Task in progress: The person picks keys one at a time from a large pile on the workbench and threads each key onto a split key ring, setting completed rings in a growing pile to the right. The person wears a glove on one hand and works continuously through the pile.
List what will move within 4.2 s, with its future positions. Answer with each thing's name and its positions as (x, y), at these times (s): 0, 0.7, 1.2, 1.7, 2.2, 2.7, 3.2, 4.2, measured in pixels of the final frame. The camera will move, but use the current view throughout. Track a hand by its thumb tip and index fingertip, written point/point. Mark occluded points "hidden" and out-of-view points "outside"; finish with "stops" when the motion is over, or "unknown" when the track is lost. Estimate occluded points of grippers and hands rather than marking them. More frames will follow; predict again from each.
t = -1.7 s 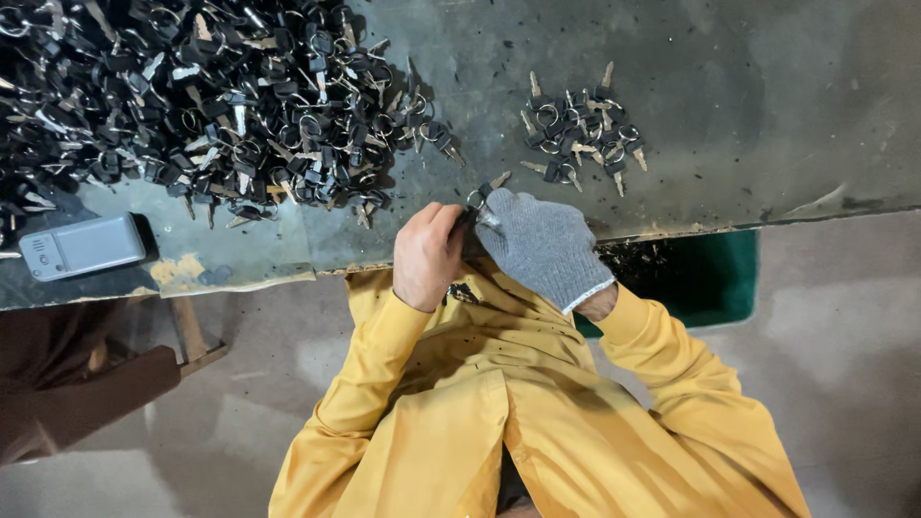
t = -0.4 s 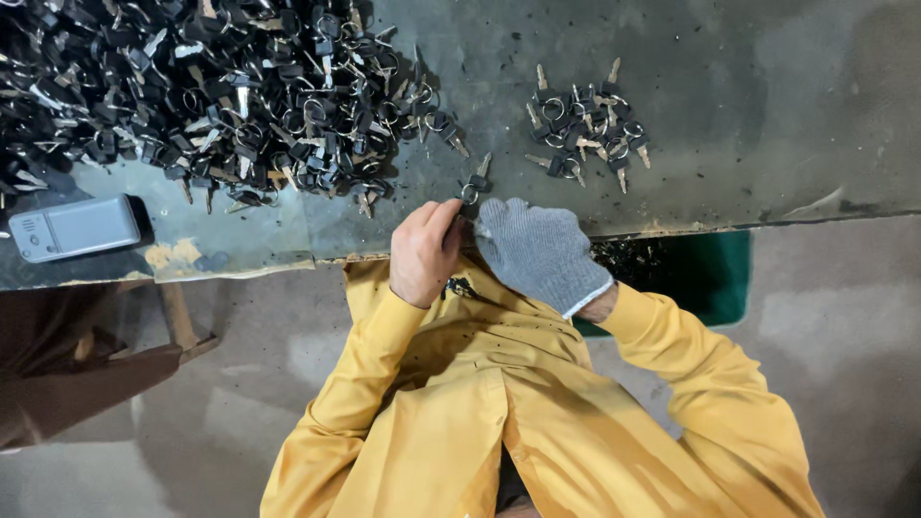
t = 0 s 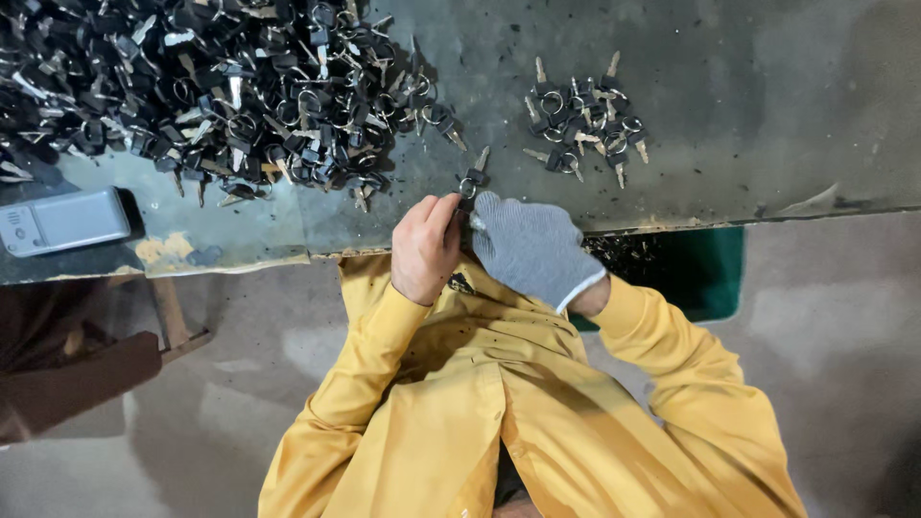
small metal blade tool: (475, 220) (499, 188) (481, 200) hidden hidden hidden (476, 215) (501, 195)
black-headed keys on a ring: (469, 187) (531, 137) stops
black-headed keys on a ring: (436, 118) (459, 168) (459, 179) (457, 177) (458, 174) (460, 187) stops
left hand: (452, 217)/(457, 196) (450, 188)/(452, 165) (445, 206)/(446, 188) (445, 208)/(451, 196) (447, 203)/(446, 191) (447, 211)/(446, 196) (450, 212)/(442, 177) (454, 197)/(461, 166)
right hand: (473, 236)/(490, 213) (492, 207)/(508, 181) (472, 208)/(495, 194) (474, 199)/(487, 190) (483, 205)/(497, 197) (479, 204)/(497, 202) (474, 223)/(492, 209) (491, 203)/(518, 193)

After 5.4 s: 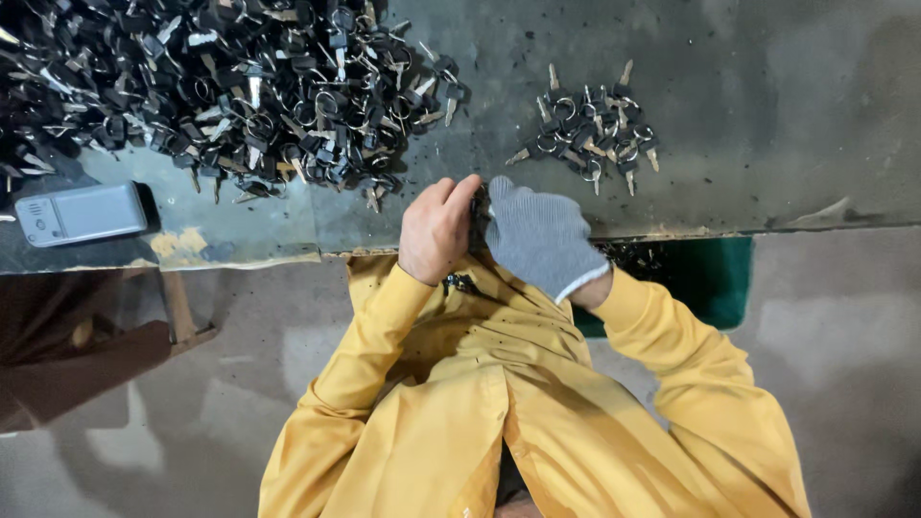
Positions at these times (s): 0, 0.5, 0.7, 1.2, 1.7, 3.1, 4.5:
small metal blade tool: (488, 211) (495, 207) (500, 207) (557, 153) (519, 182) (481, 206) (498, 210)
black-headed keys on a ring: (478, 206) (480, 188) (483, 190) (531, 153) hidden hidden hidden
black-headed keys on a ring: (449, 83) (449, 83) (449, 83) (449, 83) (478, 164) (475, 177) (478, 181)
left hand: (463, 207)/(476, 177) (466, 206)/(475, 177) (472, 213)/(471, 183) (475, 176)/(485, 153) (459, 198)/(469, 175) (461, 208)/(460, 197) (478, 197)/(464, 196)
right hand: (491, 215)/(504, 200) (486, 221)/(499, 196) (486, 219)/(507, 206) (544, 159)/(554, 134) (517, 180)/(528, 166) (488, 212)/(505, 204) (491, 220)/(513, 213)

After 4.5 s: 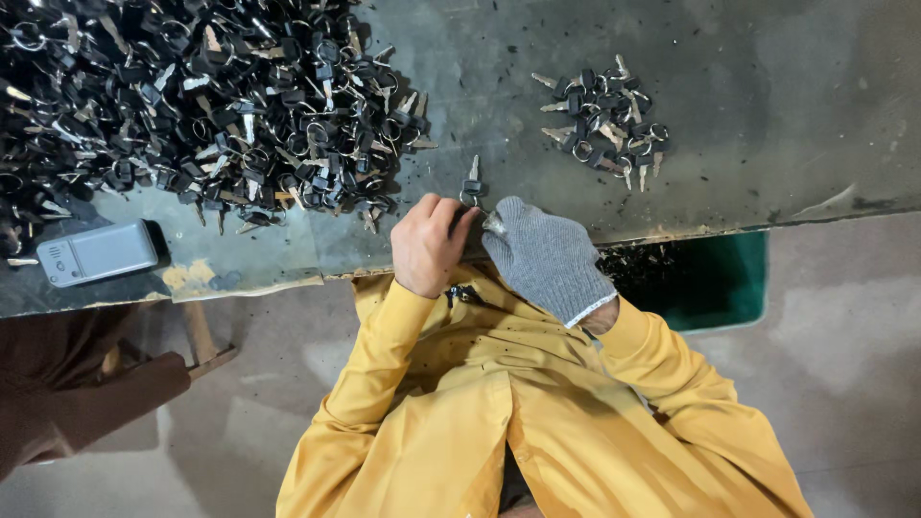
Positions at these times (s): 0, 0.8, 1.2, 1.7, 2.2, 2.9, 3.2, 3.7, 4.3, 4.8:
small metal blade tool: (492, 223) (475, 214) (492, 213) (489, 214) (485, 215) (487, 222) (512, 184) (523, 168) (487, 217) (477, 219)
black-headed keys on a ring: (471, 196) (462, 194) (467, 199) (466, 196) (466, 191) (462, 202) (481, 188) (552, 146) stops
black-headed keys on a ring: (374, 207) (374, 207) (374, 207) (374, 207) (374, 207) (374, 207) (374, 207) (429, 202) (468, 195) (472, 196)
left hand: (473, 211)/(458, 211) (454, 224)/(454, 207) (459, 225)/(456, 213) (455, 229)/(458, 215) (454, 232)/(461, 195) (462, 221)/(464, 190) (462, 234)/(467, 212) (433, 215)/(434, 190) (459, 214)/(451, 203) (454, 223)/(454, 206)
right hand: (486, 234)/(507, 225) (483, 223)/(502, 219) (487, 218)/(508, 204) (478, 220)/(493, 210) (480, 225)/(504, 212) (479, 234)/(493, 211) (490, 206)/(512, 175) (509, 192)/(529, 153) (479, 229)/(496, 210) (482, 223)/(501, 216)

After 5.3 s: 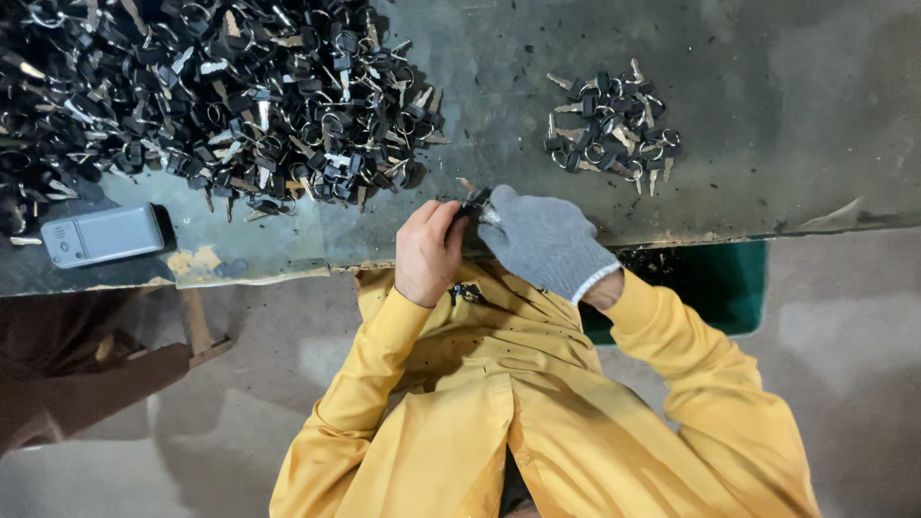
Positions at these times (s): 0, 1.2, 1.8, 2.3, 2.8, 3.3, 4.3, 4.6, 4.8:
left hand: (461, 221)/(459, 206) (461, 222)/(464, 194) (463, 227)/(470, 205) (465, 223)/(463, 201) (464, 222)/(460, 192) (467, 231)/(462, 199) (471, 226)/(468, 212) (466, 228)/(471, 212) (469, 224)/(454, 187)

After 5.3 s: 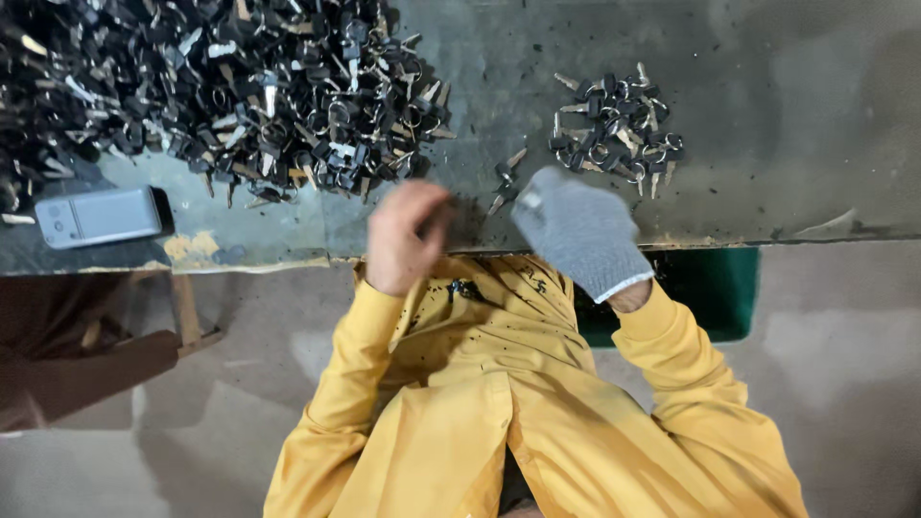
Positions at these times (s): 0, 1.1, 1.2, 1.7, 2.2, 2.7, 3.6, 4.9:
small metal blade tool: (527, 201) (501, 210) (494, 212) (494, 213) (491, 213) (490, 211) (520, 222) hidden
left hand: (442, 212)/(445, 191) (468, 218)/(463, 202) (465, 220)/(465, 206) (466, 211)/(459, 199) (465, 214)/(465, 204) (467, 216)/(466, 207) (480, 215)/(503, 181) (475, 217)/(477, 206)
right hand: (516, 209)/(538, 200) (492, 224)/(511, 208) (489, 221)/(509, 208) (487, 225)/(510, 209) (488, 216)/(505, 206) (488, 215)/(505, 207) (513, 238)/(527, 204) (502, 219)/(519, 212)

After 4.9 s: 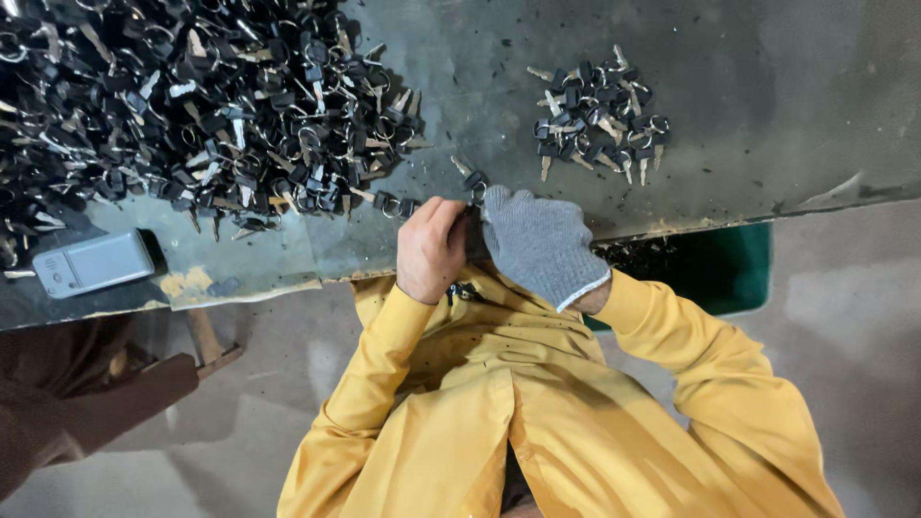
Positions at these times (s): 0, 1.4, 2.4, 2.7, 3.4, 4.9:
small metal blade tool: hidden (495, 216) (470, 216) (478, 221) (483, 221) (474, 222)
black-headed keys on a ring: (390, 206) (390, 206) (459, 204) (464, 203) stops
left hand: (462, 220)/(462, 209) (464, 214)/(464, 197) (449, 226)/(446, 213) (448, 224)/(443, 214) (452, 232)/(447, 222) (453, 229)/(450, 215)
right hand: (489, 220)/(506, 211) (492, 222)/(507, 203) (465, 226)/(481, 211) (472, 232)/(491, 217) (478, 229)/(500, 213) (474, 234)/(494, 219)

